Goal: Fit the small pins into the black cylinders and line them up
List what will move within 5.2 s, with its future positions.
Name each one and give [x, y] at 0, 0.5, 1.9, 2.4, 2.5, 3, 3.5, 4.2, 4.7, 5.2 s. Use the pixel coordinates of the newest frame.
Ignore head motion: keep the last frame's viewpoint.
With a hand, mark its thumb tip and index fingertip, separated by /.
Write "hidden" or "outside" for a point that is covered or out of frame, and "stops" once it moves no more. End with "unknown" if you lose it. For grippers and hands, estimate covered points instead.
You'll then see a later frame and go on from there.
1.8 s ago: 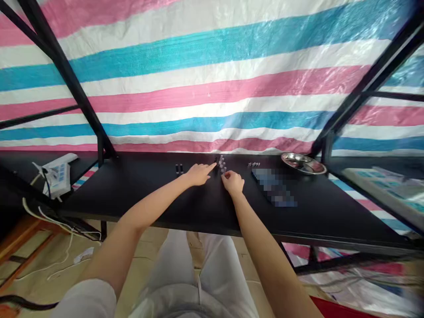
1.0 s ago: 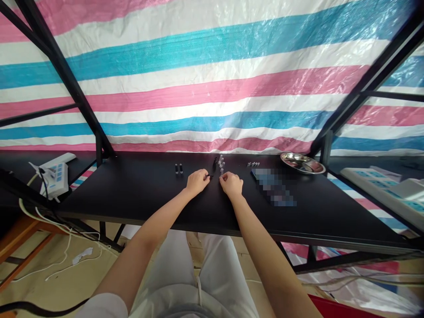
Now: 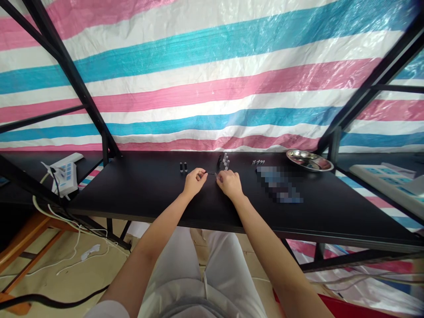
black cylinder: [203, 174] [208, 178] [190, 165] stops
black cylinder: hidden hidden hidden hidden hidden hidden [220, 164] [219, 163] [203, 175] [200, 175]
small clear pin: [217, 175] [213, 177] [190, 169] stops
left hand: [206, 175]/[205, 173] [210, 180]/[210, 177] [190, 159]/[192, 163] [188, 161]/[190, 162] [188, 161]/[190, 163] [188, 162]/[191, 162] [214, 168]/[222, 156] [218, 166]/[219, 166] [207, 175]/[207, 173] [204, 175]/[204, 172]
right hand: [218, 178]/[219, 179] [215, 179]/[215, 179] [214, 177]/[212, 176] [214, 177]/[212, 176] [214, 177]/[212, 177] [217, 176]/[216, 175] [226, 177]/[226, 172] [222, 176]/[223, 170] stops

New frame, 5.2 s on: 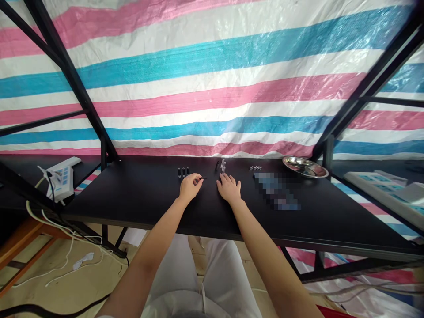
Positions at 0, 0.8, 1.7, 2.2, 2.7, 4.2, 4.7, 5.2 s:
black cylinder: [198, 180] [196, 177] [199, 179] [205, 186] [206, 188] [193, 171] stops
small clear pin: [223, 171] [215, 173] [214, 179] [210, 186] [210, 188] [193, 175] stops
left hand: [202, 180]/[202, 178] [199, 178]/[199, 175] [203, 181]/[202, 178] [205, 188]/[206, 185] [205, 189]/[207, 189] [192, 170]/[196, 170] [200, 171]/[208, 161] [214, 174]/[220, 160]
right hand: [218, 181]/[220, 175] [221, 173]/[220, 173] [216, 176]/[216, 178] [213, 182]/[211, 184] [212, 184]/[212, 187] [213, 186]/[211, 188] stops

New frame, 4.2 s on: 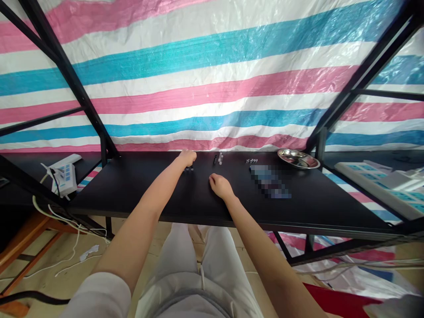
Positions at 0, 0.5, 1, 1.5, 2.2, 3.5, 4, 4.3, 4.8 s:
black cylinder: [214, 162] [214, 162] [214, 162] [213, 162] [200, 173] stops
small clear pin: [221, 162] [221, 162] [221, 162] [221, 162] [220, 162] [213, 165] [213, 165] [213, 167] [209, 170]
left hand: [191, 164]/[194, 164] [198, 165]/[206, 155] [212, 167]/[217, 154] [215, 162]/[215, 162] [205, 171]/[201, 178] [201, 165]/[201, 170] [202, 166]/[201, 173] [203, 167]/[202, 174] [204, 173]/[203, 173]
right hand: [211, 178]/[209, 181] [211, 178]/[209, 181] [213, 178]/[212, 181] [220, 176]/[220, 178] [213, 168]/[218, 163] [220, 160]/[221, 168] [219, 161]/[219, 167] [216, 162]/[216, 168] [210, 167]/[210, 170]

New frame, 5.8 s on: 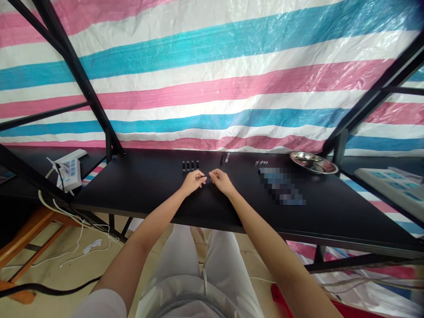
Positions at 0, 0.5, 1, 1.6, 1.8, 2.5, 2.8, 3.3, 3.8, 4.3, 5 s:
black cylinder: [201, 178] [202, 177] [202, 176] [203, 175] [209, 172] [202, 164] stops
black cylinder: [223, 159] [223, 159] [223, 159] [223, 159] [223, 159] [223, 159] [223, 159] [223, 159] [220, 158] [216, 174] [208, 170]
small clear pin: [211, 175] [212, 176] [212, 176] [207, 177] [209, 175] [202, 169] stops
small clear pin: [227, 157] [227, 157] [227, 157] [227, 157] [227, 157] [227, 157] [227, 157] [227, 157] [223, 158] [219, 173] [222, 165]
left hand: [207, 178]/[205, 179] [206, 172]/[205, 181] [206, 177]/[206, 178] [204, 177]/[204, 173] [199, 175]/[201, 173] [199, 176]/[202, 176] [198, 177]/[201, 176] [200, 177]/[203, 177] [202, 179]/[206, 178] [213, 176]/[217, 166] [209, 171]/[210, 170]
right hand: [209, 172]/[212, 177] [213, 168]/[215, 181] [211, 170]/[213, 182] [206, 179]/[206, 180] [207, 176]/[209, 178] [200, 169]/[205, 172] [202, 171]/[204, 170] [225, 166]/[230, 162] [217, 161]/[219, 163] [214, 175]/[218, 179] [217, 170]/[214, 172]

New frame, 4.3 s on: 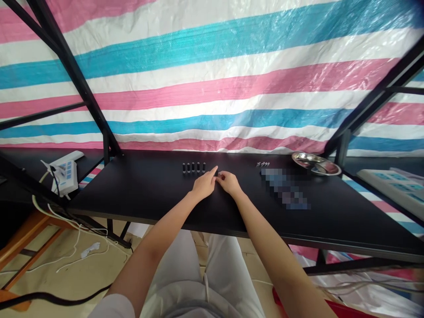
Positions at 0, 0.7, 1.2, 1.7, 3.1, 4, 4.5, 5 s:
black cylinder: [218, 176] [209, 172] [209, 170] [207, 171] [212, 166] stops
small clear pin: [221, 175] [224, 167] [219, 169] [219, 170] [211, 171] stops
left hand: [214, 179]/[218, 168] [210, 174]/[211, 172] [211, 171]/[208, 170] [210, 171]/[208, 170] [210, 174]/[212, 174] [215, 185]/[217, 180] stops
right hand: [216, 177]/[220, 181] [219, 172]/[216, 174] [220, 172]/[216, 169] [220, 172]/[216, 169] [212, 172]/[211, 174] [217, 180]/[216, 173] unknown

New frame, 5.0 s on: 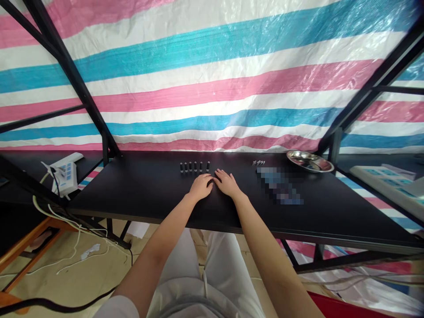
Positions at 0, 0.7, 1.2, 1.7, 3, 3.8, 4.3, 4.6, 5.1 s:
black cylinder: [208, 165] [208, 165] [208, 165] [206, 167] [208, 171] [206, 170] [208, 174] [210, 175] [231, 158]
small clear pin: [207, 170] [207, 170] [207, 170] [206, 171] [215, 171] [212, 163] [213, 172] [215, 175] [232, 160]
left hand: [212, 183]/[214, 179] [212, 183]/[214, 179] [201, 172]/[204, 173] [203, 171]/[204, 170] [209, 174]/[210, 170] [208, 170]/[208, 171] [209, 173]/[211, 173] [211, 174]/[213, 173] [216, 180]/[216, 184]
right hand: [215, 179]/[213, 172] [215, 178]/[213, 172] [211, 173]/[211, 172] [207, 170]/[207, 171] [220, 163]/[220, 176] [217, 164]/[214, 166] [210, 177]/[208, 176] [211, 179]/[210, 178] [230, 161]/[232, 162]

